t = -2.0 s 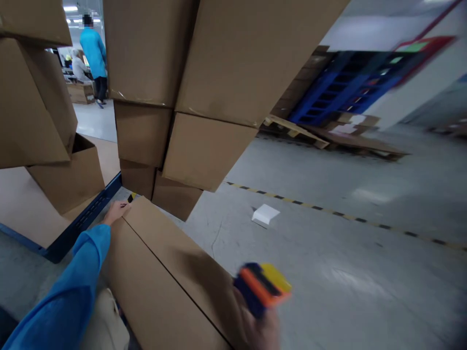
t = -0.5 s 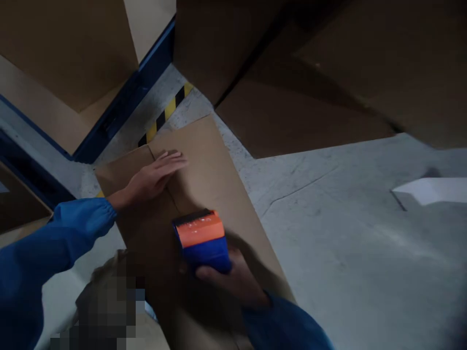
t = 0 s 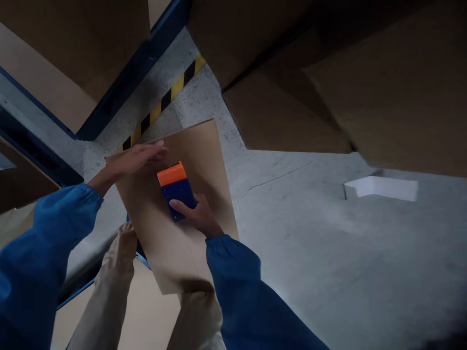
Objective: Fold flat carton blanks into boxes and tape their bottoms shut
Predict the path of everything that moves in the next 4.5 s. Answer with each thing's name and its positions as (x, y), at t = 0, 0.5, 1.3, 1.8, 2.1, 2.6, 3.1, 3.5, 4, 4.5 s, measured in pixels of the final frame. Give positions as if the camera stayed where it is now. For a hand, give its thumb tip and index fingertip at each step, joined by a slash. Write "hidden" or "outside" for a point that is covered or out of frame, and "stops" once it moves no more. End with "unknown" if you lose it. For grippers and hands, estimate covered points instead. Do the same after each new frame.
brown cardboard box: (179, 199) (175, 176) (175, 176) (175, 176) (175, 176) (175, 176) (180, 168) (193, 165) (209, 170) (215, 178)
orange and blue tape dispenser: (176, 190) (174, 186) (177, 181) (189, 219) (180, 211) (182, 213) (184, 213) (185, 213) (201, 248) (201, 249)
left hand: (163, 142)/(170, 153) (173, 162)/(176, 165) (173, 144)/(174, 145) (148, 89)/(149, 94) (154, 94)/(151, 96) (155, 107)/(154, 112) (163, 124)/(161, 129) (197, 137)/(185, 126) (204, 135)/(189, 122) (219, 195)/(222, 175)
right hand: (167, 201)/(177, 209) (164, 195)/(169, 206) (166, 190)/(167, 201) (177, 223)/(179, 238) (173, 215)/(176, 229) (172, 215)/(177, 231) (174, 217)/(179, 232) (176, 215)/(180, 231) (193, 252)/(194, 269) (195, 250)/(197, 259)

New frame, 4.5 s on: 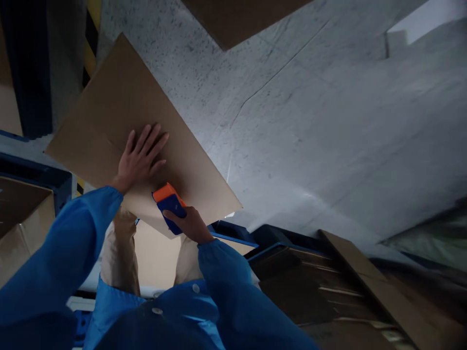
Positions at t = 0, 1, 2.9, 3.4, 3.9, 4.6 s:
brown cardboard box: (139, 141) (187, 157) (166, 143) (148, 140) (142, 139) (138, 160)
orange and blue tape dispenser: (170, 206) (230, 253) (207, 218) (212, 216) (217, 215) (220, 282)
left hand: (162, 152)/(162, 126) (172, 148)/(173, 114) (213, 201)/(212, 185) (209, 201)/(214, 186) (209, 204)/(216, 190) (182, 215)/(192, 201)
right hand: (162, 211)/(170, 216) (228, 260)/(228, 259) (197, 215)/(198, 217) unknown

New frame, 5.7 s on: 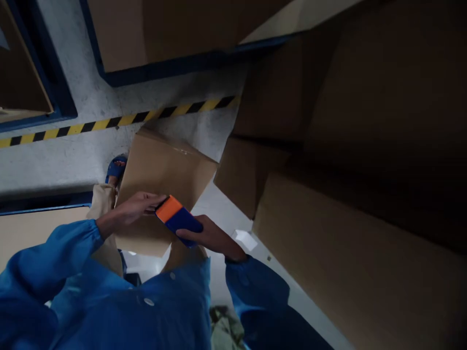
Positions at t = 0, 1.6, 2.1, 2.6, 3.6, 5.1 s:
orange and blue tape dispenser: (179, 220) (257, 183) (247, 172) (239, 164) (174, 193) (174, 193)
left hand: (169, 195)/(170, 207) (132, 125)/(133, 130) (139, 126)/(141, 131) (136, 124)/(134, 129) (154, 135)/(144, 124) (147, 130)/(154, 125)
right hand: (175, 234)/(186, 237) (248, 190)/(259, 193) unknown

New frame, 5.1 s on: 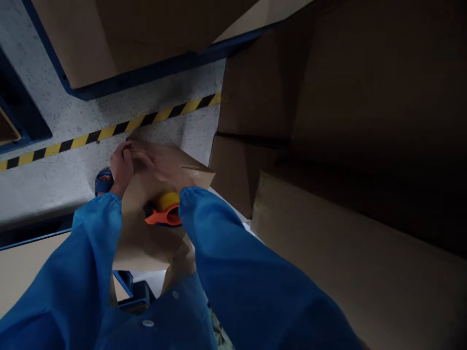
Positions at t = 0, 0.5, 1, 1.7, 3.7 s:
brown cardboard box: (150, 199) (155, 198) (137, 188) (140, 169) (191, 217)
orange and blue tape dispenser: (164, 210) (164, 210) (164, 210) (201, 219) (148, 295)
left hand: (124, 151)/(131, 144) (119, 153)/(110, 143) (113, 207)/(98, 199) (148, 208)/(149, 188) (245, 272)/(244, 265)
right hand: (139, 159)/(137, 157) (232, 176)/(227, 173) (185, 192)/(182, 184) (183, 226)/(193, 226) (150, 303)/(140, 305)

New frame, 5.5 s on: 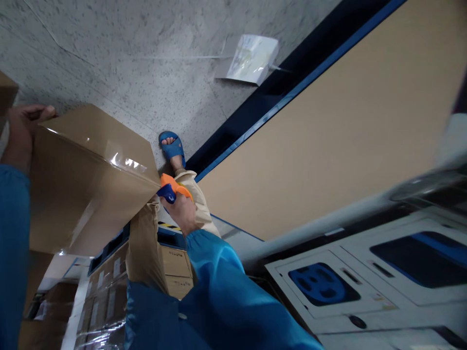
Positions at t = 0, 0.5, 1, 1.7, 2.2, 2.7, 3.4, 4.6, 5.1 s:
brown cardboard box: (88, 180) (91, 177) (95, 175) (103, 174) (110, 171) (105, 172) (90, 203) (106, 200) (106, 200)
orange and blue tape dispenser: (172, 191) (170, 199) (109, 214) (109, 214) (109, 214) (109, 214) (124, 213) hidden (93, 269)
right hand: (161, 196)/(170, 196) (152, 208)/(155, 200) (148, 209)/(153, 197) (163, 180)/(170, 170) (87, 159)/(92, 144) (137, 178)/(132, 165) (121, 231)/(124, 221) unknown

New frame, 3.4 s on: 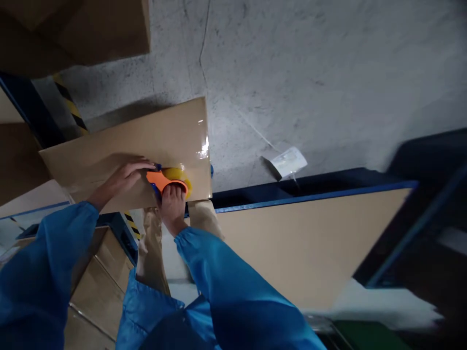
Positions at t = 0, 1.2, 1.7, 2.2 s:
brown cardboard box: (131, 156) (141, 164) stops
orange and blue tape dispenser: (169, 182) hidden (141, 203) (156, 183)
left hand: (145, 175)/(158, 172) (43, 206)/(45, 203) (69, 193)/(67, 189) unknown

